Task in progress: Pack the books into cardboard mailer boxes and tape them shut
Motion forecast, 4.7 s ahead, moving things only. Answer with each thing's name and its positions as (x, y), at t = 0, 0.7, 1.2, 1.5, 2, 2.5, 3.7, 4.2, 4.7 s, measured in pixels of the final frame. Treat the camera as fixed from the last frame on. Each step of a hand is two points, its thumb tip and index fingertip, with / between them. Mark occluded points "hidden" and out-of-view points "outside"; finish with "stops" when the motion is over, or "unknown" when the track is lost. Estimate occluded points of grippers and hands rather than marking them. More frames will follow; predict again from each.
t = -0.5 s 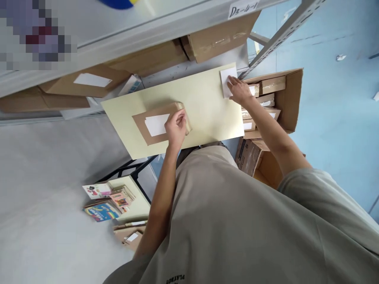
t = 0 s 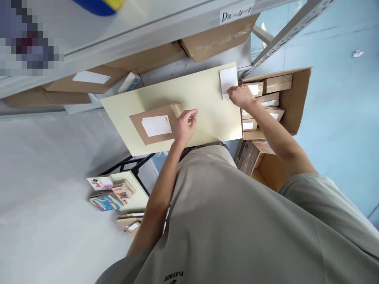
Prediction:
white adhesive shipping label: (228, 82) (229, 75) (228, 71) (228, 69) (245, 54) (189, 126) (90, 178) (89, 174) (85, 174)
translucent label backing paper: hidden hidden hidden hidden hidden hidden (133, 152) (117, 146) (105, 142)
left hand: (194, 116)/(199, 111) (228, 99)/(225, 83) (235, 91)/(229, 75) (237, 91)/(229, 75) (230, 93)/(225, 81) (186, 140)/(187, 140) (116, 173)/(121, 170) unknown

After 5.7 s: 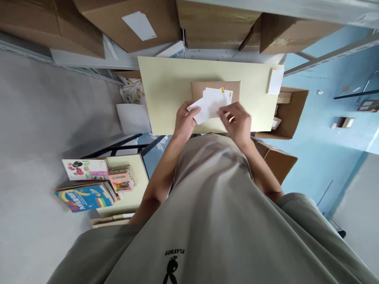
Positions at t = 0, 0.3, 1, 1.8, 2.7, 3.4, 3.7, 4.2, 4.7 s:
white adhesive shipping label: (207, 106) (225, 110) (240, 125) (223, 101) (219, 99) stops
left hand: (205, 102)/(200, 102) (216, 110)/(209, 107) (219, 115)/(216, 117) (207, 99)/(202, 105) (204, 97)/(201, 104) (201, 101)/(201, 105) (201, 101)/(201, 105) (201, 103)/(200, 104) (203, 106)/(201, 102)
right hand: (215, 112)/(216, 110) (235, 102)/(237, 105) (244, 136)/(243, 138) (227, 95)/(231, 103) (226, 97)/(225, 99) (226, 103)/(223, 96) (215, 107)/(211, 99) (205, 105)/(199, 95) (211, 111)/(205, 108)

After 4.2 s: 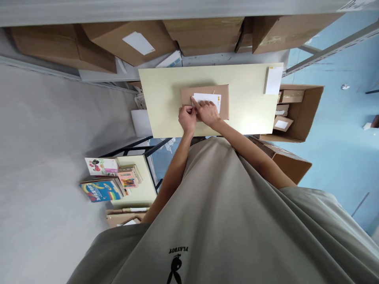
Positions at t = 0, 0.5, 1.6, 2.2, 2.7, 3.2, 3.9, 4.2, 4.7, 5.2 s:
small taped cardboard mailer box: (205, 103) (205, 103) (205, 103) (205, 103) (206, 103) (213, 110) (219, 128) (240, 127) (303, 127) (309, 111)
white adhesive shipping label: (207, 102) (207, 102) (207, 102) (207, 102) (207, 103) (212, 95) hidden hidden hidden hidden
left hand: (193, 108)/(192, 108) (195, 111)/(193, 106) (202, 121)/(206, 113) (203, 122)/(206, 115) (188, 117)/(185, 121) (188, 119)/(188, 116) (199, 125)/(198, 124) (223, 126)/(220, 124) (294, 135)/(292, 132) (301, 129)/(299, 128)
right hand: (197, 109)/(192, 99) (203, 115)/(198, 112) (201, 111)/(205, 111) (200, 112)/(204, 113) (229, 106)/(231, 111) (233, 112)/(235, 110) (242, 136)/(240, 135) (272, 136)/(265, 134) (332, 129)/(324, 129) (327, 122)/(320, 123)

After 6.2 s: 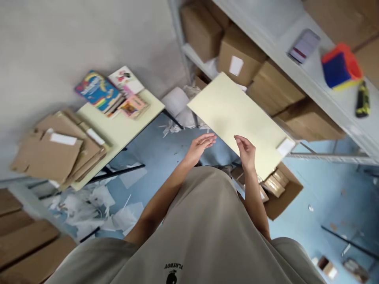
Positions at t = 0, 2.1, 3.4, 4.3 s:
white and pink picture book: (126, 81) (126, 81) (127, 75) (95, 134)
flattened cardboard mailer with white label: (49, 154) (49, 154) (61, 152) (62, 152)
left hand: (214, 138)/(215, 136) (131, 120)/(133, 117) (107, 143)/(96, 142) (96, 158)/(90, 151)
right hand: (237, 139)/(234, 137) (145, 107)/(151, 109) (133, 73)/(142, 77) (107, 136)/(115, 131)

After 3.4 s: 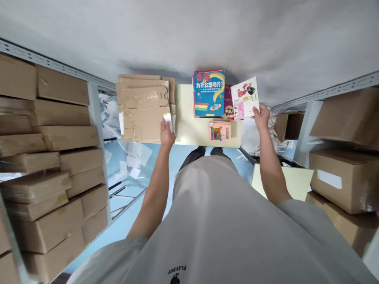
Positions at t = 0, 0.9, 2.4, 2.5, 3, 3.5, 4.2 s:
small pink booklet: (220, 131) (220, 131) (220, 131) (219, 131) (222, 138) (244, 194) (333, 271)
white and pink picture book: (245, 99) (178, 123) (238, 102) stops
left hand: (177, 131)/(170, 120) (161, 136)/(161, 124) (208, 133)/(208, 130) (210, 134)/(210, 131) (211, 135)/(210, 127) (241, 182)/(236, 179) (313, 249)/(299, 226)
right hand: (251, 105)/(253, 106) (183, 132)/(191, 130) (243, 117)/(244, 116) (234, 122)/(235, 124) (230, 137)/(230, 141) (255, 197)/(254, 192) (320, 257)/(322, 251)

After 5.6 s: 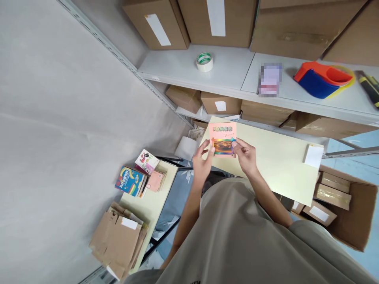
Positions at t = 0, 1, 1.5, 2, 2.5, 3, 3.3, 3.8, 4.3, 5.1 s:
small pink booklet: (223, 139) (229, 145) (228, 135) (233, 141) (233, 148) (232, 145) (229, 143) (235, 133) (224, 134) (224, 154)
left hand: (216, 147)/(216, 143) (218, 150)/(219, 148) (231, 152)/(233, 148) (222, 145)/(218, 136) (217, 145)/(220, 149) (220, 149)/(219, 143) (220, 143)/(218, 149) (235, 146)/(238, 145) (216, 135)/(213, 133) (221, 158)/(221, 155)
right hand: (231, 142)/(226, 140) (233, 144)/(229, 144) (227, 149)/(226, 141) (241, 144)/(238, 142) (245, 144)/(241, 147) (246, 143)/(241, 142) (239, 143)/(240, 148) (230, 139)/(231, 140) (233, 136)/(232, 134) (228, 151)/(231, 154)

